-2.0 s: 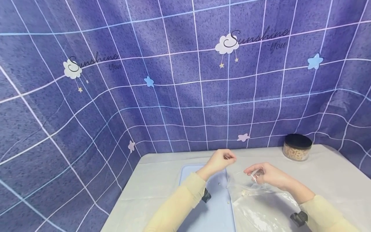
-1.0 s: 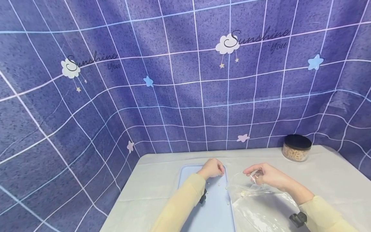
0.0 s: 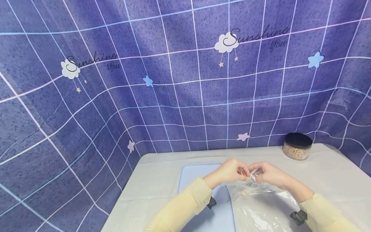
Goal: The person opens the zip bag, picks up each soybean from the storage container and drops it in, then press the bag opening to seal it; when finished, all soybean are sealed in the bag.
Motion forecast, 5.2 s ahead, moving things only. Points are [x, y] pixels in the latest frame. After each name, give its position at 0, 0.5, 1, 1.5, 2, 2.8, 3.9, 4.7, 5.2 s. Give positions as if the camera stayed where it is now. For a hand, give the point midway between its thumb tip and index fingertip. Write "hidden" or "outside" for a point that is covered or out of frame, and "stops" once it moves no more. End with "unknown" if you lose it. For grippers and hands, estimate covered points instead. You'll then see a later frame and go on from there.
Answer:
soybean: hidden hidden [189, 188] [189, 188] [217, 173] hidden hidden hidden hidden
soybean: hidden hidden [196, 186] [196, 186] hidden hidden [198, 185] [225, 174] hidden
left hand: [244, 178] [209, 166] [187, 185] [185, 187] [212, 172] [240, 175] [196, 184] [220, 174] [244, 176]

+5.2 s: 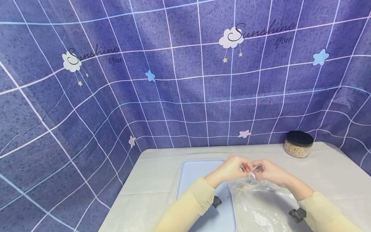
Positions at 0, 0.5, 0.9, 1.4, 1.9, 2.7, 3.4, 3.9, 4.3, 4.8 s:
soybean: [210, 178] [210, 178] [210, 178] [211, 176] [234, 169] hidden hidden hidden hidden hidden
soybean: [209, 188] [209, 188] [209, 188] [209, 188] [209, 188] [209, 188] [209, 188] [209, 187] [214, 185] [241, 172]
left hand: [245, 173] [226, 157] [209, 173] [208, 177] [230, 169] [217, 172] [205, 188] [205, 188] [210, 183] [236, 173]

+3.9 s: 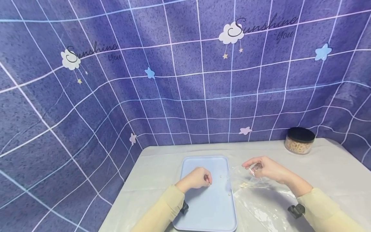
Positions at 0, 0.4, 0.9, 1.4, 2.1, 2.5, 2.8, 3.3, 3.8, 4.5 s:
soybean: [209, 184] [214, 182] [242, 169] hidden hidden hidden hidden hidden hidden hidden
soybean: [220, 177] [220, 177] [220, 177] [220, 177] [222, 176] [225, 168] [238, 168] hidden hidden hidden
soybean: [226, 180] hidden hidden hidden hidden hidden hidden hidden [226, 180] [226, 172]
left hand: [205, 185] [210, 180] [236, 170] [225, 162] [218, 176] [222, 168] [234, 168] [238, 165] [222, 178] [222, 172]

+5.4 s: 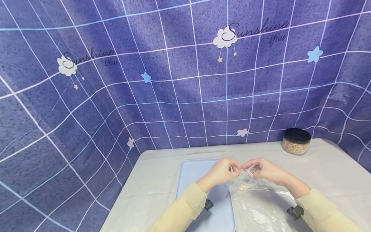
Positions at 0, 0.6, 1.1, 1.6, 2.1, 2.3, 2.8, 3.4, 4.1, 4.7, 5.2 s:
clear plastic zip bag: [261, 201] [262, 201] [261, 201] [261, 201] [261, 201] [261, 201] [261, 201] [260, 199] [254, 194] [253, 186] [255, 188]
soybean: [227, 197] [227, 197] [227, 197] [229, 197] [228, 172] [237, 175] hidden hidden hidden hidden hidden
left hand: [236, 172] [216, 182] [223, 195] [223, 197] [223, 172] [231, 174] [226, 163] [224, 179] [221, 170] [227, 154] [255, 158]
right hand: [245, 173] [245, 173] [244, 173] [244, 174] [245, 174] [245, 173] [245, 173] [245, 169] [254, 158] [259, 157] [258, 158]

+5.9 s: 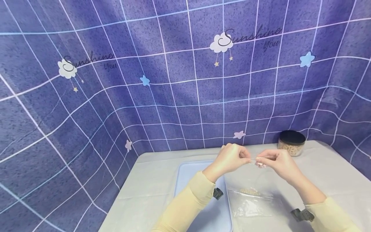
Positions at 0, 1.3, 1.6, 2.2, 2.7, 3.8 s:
left hand: [247, 160] [245, 163] [243, 164] [238, 163] [233, 163] [227, 161]

